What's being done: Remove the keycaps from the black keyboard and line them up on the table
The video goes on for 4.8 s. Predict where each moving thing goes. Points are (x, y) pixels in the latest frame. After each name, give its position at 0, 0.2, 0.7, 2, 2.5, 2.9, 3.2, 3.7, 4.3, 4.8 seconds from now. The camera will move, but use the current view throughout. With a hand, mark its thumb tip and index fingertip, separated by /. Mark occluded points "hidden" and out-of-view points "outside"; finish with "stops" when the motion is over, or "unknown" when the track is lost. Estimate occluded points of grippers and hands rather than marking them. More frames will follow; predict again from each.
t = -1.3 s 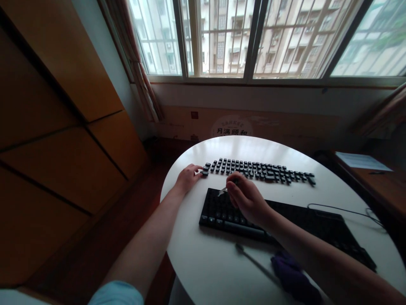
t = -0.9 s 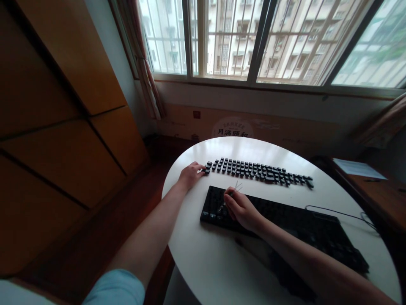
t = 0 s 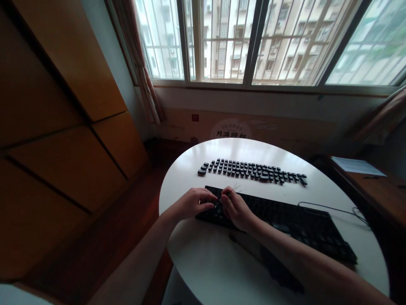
wire keycap puller: (225, 196) (226, 197) (236, 190) (230, 193) (225, 202) (221, 211) (226, 200) (238, 189) (234, 188) (256, 190)
small black keycap: (215, 205) (216, 203) (211, 168) (209, 173) stops
small black keycap: hidden hidden hidden hidden hidden hidden hidden (228, 193) (225, 187) (217, 166)
left hand: (213, 206)/(218, 202) (214, 206)/(219, 203) (208, 173)/(214, 172) (221, 190)/(219, 192) (219, 196)/(221, 196) (219, 197)/(220, 195) (219, 196)/(220, 195) (226, 197)/(228, 193) (220, 193)/(225, 189) (214, 168)/(218, 168)
right hand: (221, 197)/(221, 201) (222, 197)/(221, 201) (230, 192)/(231, 196) (226, 195)/(227, 201) (219, 210)/(222, 211) (219, 217)/(221, 217) (222, 205)/(224, 207) (233, 189)/(232, 193) (231, 190)/(230, 193) (251, 189)/(251, 194)

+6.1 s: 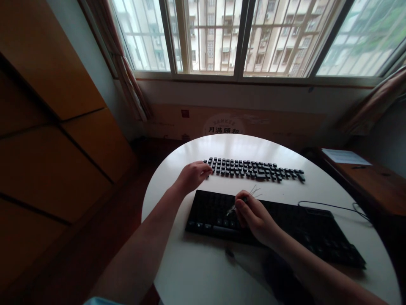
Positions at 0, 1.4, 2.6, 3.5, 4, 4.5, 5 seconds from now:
wire keycap puller: (242, 202) (247, 203) (253, 203) (234, 209) (243, 206) (247, 201) (261, 195)
small black keycap: hidden (234, 204) (213, 175) stops
small black keycap: hidden hidden hidden hidden hidden (234, 200) (222, 181)
left hand: (210, 174)/(211, 175) (231, 211)/(235, 206) (211, 177)/(217, 173) (224, 212)/(224, 211) (228, 207)/(229, 207) (236, 211)/(235, 207) (223, 184)/(229, 181)
right hand: (237, 202)/(237, 209) (241, 204)/(241, 209) (243, 207)/(246, 210) (230, 214)/(231, 219) (240, 206)/(239, 212) (243, 204)/(243, 209) (251, 198)/(252, 201)

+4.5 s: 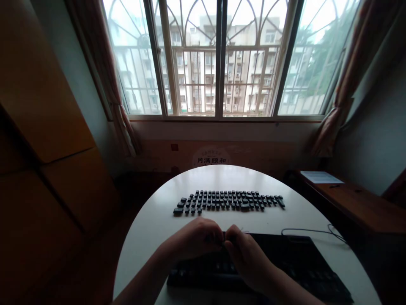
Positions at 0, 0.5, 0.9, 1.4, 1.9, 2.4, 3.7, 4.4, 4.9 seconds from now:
wire keycap puller: (231, 238) (243, 230) (242, 227) (242, 230) (237, 232) (228, 248) (238, 231) (248, 222) (248, 222)
small black keycap: (219, 238) (208, 218) (206, 202) (207, 211) stops
small black keycap: hidden hidden hidden hidden hidden hidden (225, 234) (206, 201) (211, 211)
left hand: (222, 251)/(221, 246) (208, 221)/(214, 218) (205, 204)/(209, 204) (206, 213)/(210, 210) (208, 206)/(209, 205) (217, 252)/(218, 251) (227, 245)/(227, 242) (210, 207)/(210, 203) (211, 212)/(214, 210)
right hand: (226, 243)/(227, 248) (234, 235)/(236, 237) (235, 231)/(237, 234) (234, 234)/(236, 237) (233, 233)/(235, 240) (222, 254)/(225, 261) (231, 238)/(233, 241) (242, 223)/(245, 226) (240, 226)/(244, 229)

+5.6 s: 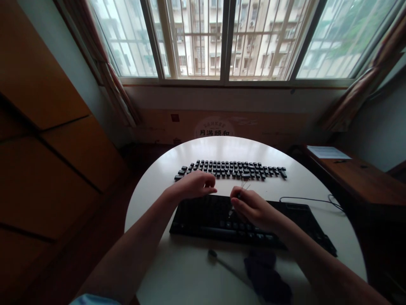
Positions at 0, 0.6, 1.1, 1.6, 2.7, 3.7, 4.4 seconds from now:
wire keycap puller: (238, 198) (227, 206) (232, 212) (244, 215) hidden (249, 205) (247, 210)
small black keycap: hidden hidden hidden (227, 204) (217, 179) stops
left hand: (214, 192)/(211, 191) (215, 214)/(215, 212) (214, 214)/(215, 212) (230, 205)/(221, 210) (201, 167)/(197, 179) (219, 201)/(212, 199) (219, 207)/(211, 204)
right hand: (231, 201)/(235, 206) (222, 215)/(225, 219) (230, 211)/(231, 216) (238, 215)/(238, 219) (219, 181)/(219, 180) (242, 195)/(235, 203) (237, 210)/(237, 218)

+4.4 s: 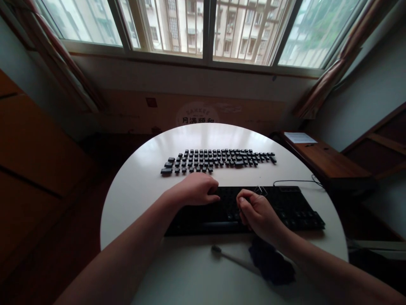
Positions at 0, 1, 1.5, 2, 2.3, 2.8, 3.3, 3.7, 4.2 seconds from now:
wire keycap puller: (249, 199) (252, 206) (250, 190) (241, 192) (246, 192) (255, 193) (266, 194) (257, 201) (245, 217)
small black keycap: hidden (229, 196) (232, 189) (232, 188) (220, 165) (215, 169) stops
left hand: (217, 200)/(208, 197) (229, 195)/(219, 198) (231, 190)/(224, 197) (229, 188)/(225, 194) (198, 155)/(188, 171) (198, 157)/(185, 170) (215, 190)/(202, 193) (220, 211)/(212, 207) (221, 211)/(212, 207)
right hand: (238, 201)/(239, 209) (246, 199)/(243, 208) (252, 195)/(240, 191) (233, 189)/(229, 185) (223, 168)/(222, 164) (216, 169)/(215, 165) (269, 182)/(254, 194) (245, 196)/(248, 207) (238, 211)/(242, 222)

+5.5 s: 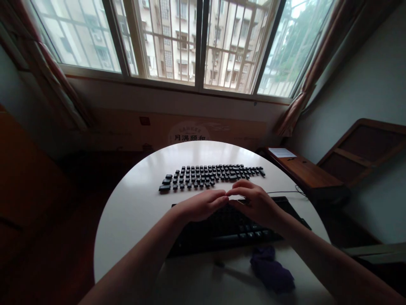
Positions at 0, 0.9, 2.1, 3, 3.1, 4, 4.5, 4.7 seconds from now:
wire keycap puller: (245, 201) hidden (253, 214) (267, 223) (263, 215) hidden hidden hidden
small black keycap: (229, 199) (218, 183) stops
small black keycap: hidden hidden hidden (243, 209) (248, 210) (224, 181) stops
left hand: (231, 200)/(228, 207) (207, 175)/(197, 194) (225, 229)/(219, 222) (239, 213)/(232, 219) (238, 211)/(234, 217) (228, 212)/(213, 219) stops
right hand: (231, 204)/(226, 198) (219, 186)/(218, 182) (246, 211)/(250, 221) (264, 219)/(256, 229) (258, 217)/(248, 216) (226, 184)/(223, 183) stops

